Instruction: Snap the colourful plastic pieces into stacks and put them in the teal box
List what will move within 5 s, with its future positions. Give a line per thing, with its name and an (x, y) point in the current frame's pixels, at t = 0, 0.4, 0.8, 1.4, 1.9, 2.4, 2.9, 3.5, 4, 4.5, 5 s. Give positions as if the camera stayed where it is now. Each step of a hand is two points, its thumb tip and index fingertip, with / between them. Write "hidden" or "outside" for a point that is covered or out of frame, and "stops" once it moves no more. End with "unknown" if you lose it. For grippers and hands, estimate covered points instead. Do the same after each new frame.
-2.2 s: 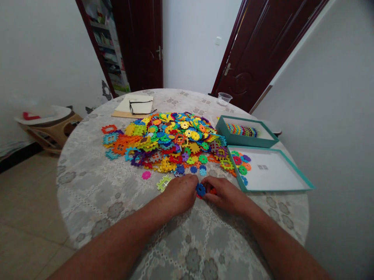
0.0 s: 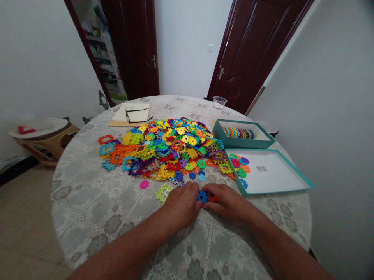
blue plastic gear: (202, 198) (204, 197) (205, 198) (203, 200) (201, 198) (246, 162) hidden hidden hidden hidden hidden
red plastic gear: (213, 199) (215, 198) (219, 200) (214, 202) (208, 199) (202, 195) (214, 190) (251, 169) stops
small maroon gear: hidden hidden hidden hidden hidden hidden hidden (224, 203) (218, 198) (237, 179) (252, 163)
left hand: (199, 203)/(197, 196) (199, 203)/(198, 196) (202, 205)/(200, 197) (198, 207)/(198, 199) (200, 203)/(201, 197) (205, 200)/(205, 195) (222, 204)/(219, 203) (180, 197)/(181, 188) (188, 185)/(181, 177) (183, 181)/(181, 173) (184, 183)/(185, 177)
right hand: (205, 207)/(203, 199) (206, 207)/(203, 198) (208, 208)/(202, 198) (208, 208)/(205, 200) (208, 205)/(207, 204) (247, 164)/(245, 164) (227, 199)/(219, 196) (235, 183)/(230, 181) (223, 201)/(221, 201) (224, 204)/(224, 204) (250, 163)/(247, 157)

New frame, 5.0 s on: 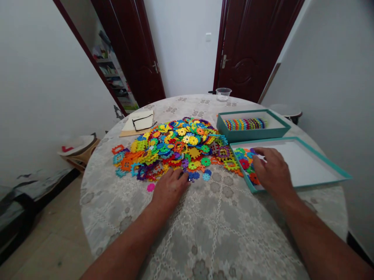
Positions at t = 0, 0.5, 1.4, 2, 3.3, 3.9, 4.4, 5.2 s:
small maroon gear: (261, 156) (269, 162) stops
purple lattice piece: (191, 180) (200, 190) (205, 189) (211, 183) (219, 189) (221, 109) hidden hidden
small dark blue gear: (196, 176) (196, 176) (196, 176) hidden (207, 175) (205, 169) (213, 172) hidden
left hand: (187, 183)/(189, 177) (198, 196)/(195, 185) (176, 201)/(174, 197) (203, 185)/(201, 182) (205, 180)/(207, 174) (207, 173)/(207, 171) (214, 177)/(216, 164) (202, 171)/(197, 166)
right hand: (255, 157)/(252, 151) (234, 174)/(227, 170) (212, 200)/(211, 200) (220, 186)/(215, 185) (225, 181)/(220, 181) (231, 107)/(230, 104) (215, 173)/(211, 174) (234, 162)/(226, 159)

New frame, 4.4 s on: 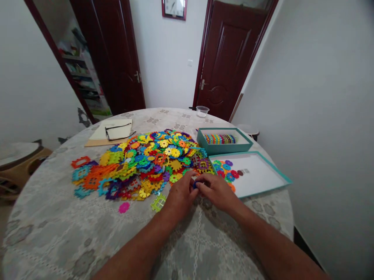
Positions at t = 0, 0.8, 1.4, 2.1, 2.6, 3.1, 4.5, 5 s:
green plastic gear: hidden hidden (187, 175) (190, 179) (192, 182) (195, 185) (246, 184) (246, 184)
left hand: (196, 190)/(198, 176) (184, 184)/(179, 180) (183, 184)/(183, 184) (185, 182)/(185, 186) (179, 172)/(178, 181) (196, 188)/(191, 193) (170, 196)/(169, 184) (171, 191)/(171, 187)
right hand: (197, 186)/(193, 187) (214, 174)/(207, 171) (193, 187)/(187, 176) (196, 181)/(195, 182) (194, 183)/(192, 183) (200, 182)/(198, 183) (200, 195)/(202, 194) (202, 189)/(204, 194)

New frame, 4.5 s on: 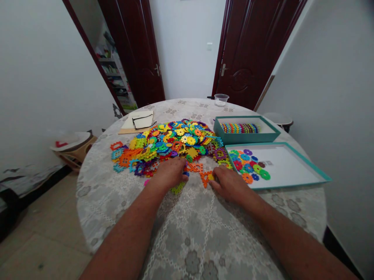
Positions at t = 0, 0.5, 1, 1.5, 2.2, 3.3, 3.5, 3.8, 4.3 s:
left hand: (185, 178)/(185, 168) (186, 174)/(186, 170) (188, 176)/(190, 171) (183, 167)/(189, 160) (185, 165)/(189, 166) (216, 173)/(213, 172) (215, 175)/(211, 175) (183, 175)/(184, 171) (162, 182)/(161, 170)
right hand: (213, 180)/(215, 179) (216, 175)/(217, 180) (242, 156)/(239, 154) (235, 159)/(233, 155) (227, 164)/(222, 160) (215, 178)/(207, 164) (217, 177)/(208, 171) (242, 158)/(235, 154) (244, 157)/(236, 151)

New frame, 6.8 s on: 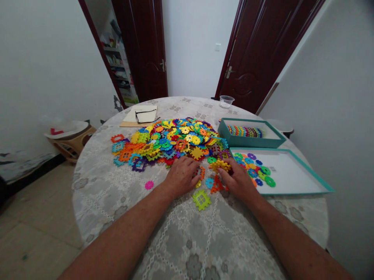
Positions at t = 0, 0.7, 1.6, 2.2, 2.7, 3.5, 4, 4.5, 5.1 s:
lime green square piece: (202, 200) (202, 200) (202, 200) (202, 200) (202, 200) (202, 200) (202, 200) (202, 200) (210, 187)
yellow and red gear stack: (220, 166) (209, 179) (211, 173) (209, 175) (238, 138) hidden hidden hidden hidden
left hand: (199, 177)/(201, 166) (205, 175)/(205, 174) (201, 179)/(206, 164) (203, 180)/(209, 162) (186, 165)/(184, 165) (187, 174)/(184, 173) (186, 177)/(187, 175) (186, 181)/(188, 182) (187, 176)/(184, 182)
right hand: (220, 170)/(219, 164) (216, 184)/(209, 176) (213, 180)/(209, 164) (211, 182)/(206, 170) (236, 141)/(239, 135) (234, 131)/(231, 134) (214, 182)/(208, 176) (205, 203)/(204, 195) (212, 185)/(209, 183)

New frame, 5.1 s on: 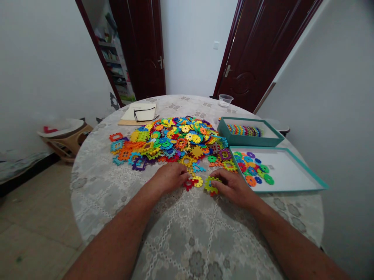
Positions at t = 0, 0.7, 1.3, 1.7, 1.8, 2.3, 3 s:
lime green square piece: (212, 185) (212, 182) (210, 176) (239, 131) (243, 125) hidden hidden
yellow square piece: (187, 163) (189, 168) (206, 176) (237, 132) (241, 127) hidden hidden
red lattice piece: (189, 184) (189, 183) (189, 183) (189, 183) (189, 183) (191, 178) (190, 171)
left hand: (188, 175)/(185, 181) (187, 172)/(187, 171) (207, 179)/(204, 187) (189, 190)/(190, 178) (186, 191)/(188, 178) (189, 186)/(187, 180) (191, 178)/(188, 172)
right hand: (214, 183)/(211, 181) (215, 180)/(212, 179) (216, 176)/(216, 170) (242, 132)/(242, 131) (244, 125)/(245, 124) (233, 130)/(235, 132) (232, 173)/(226, 171)

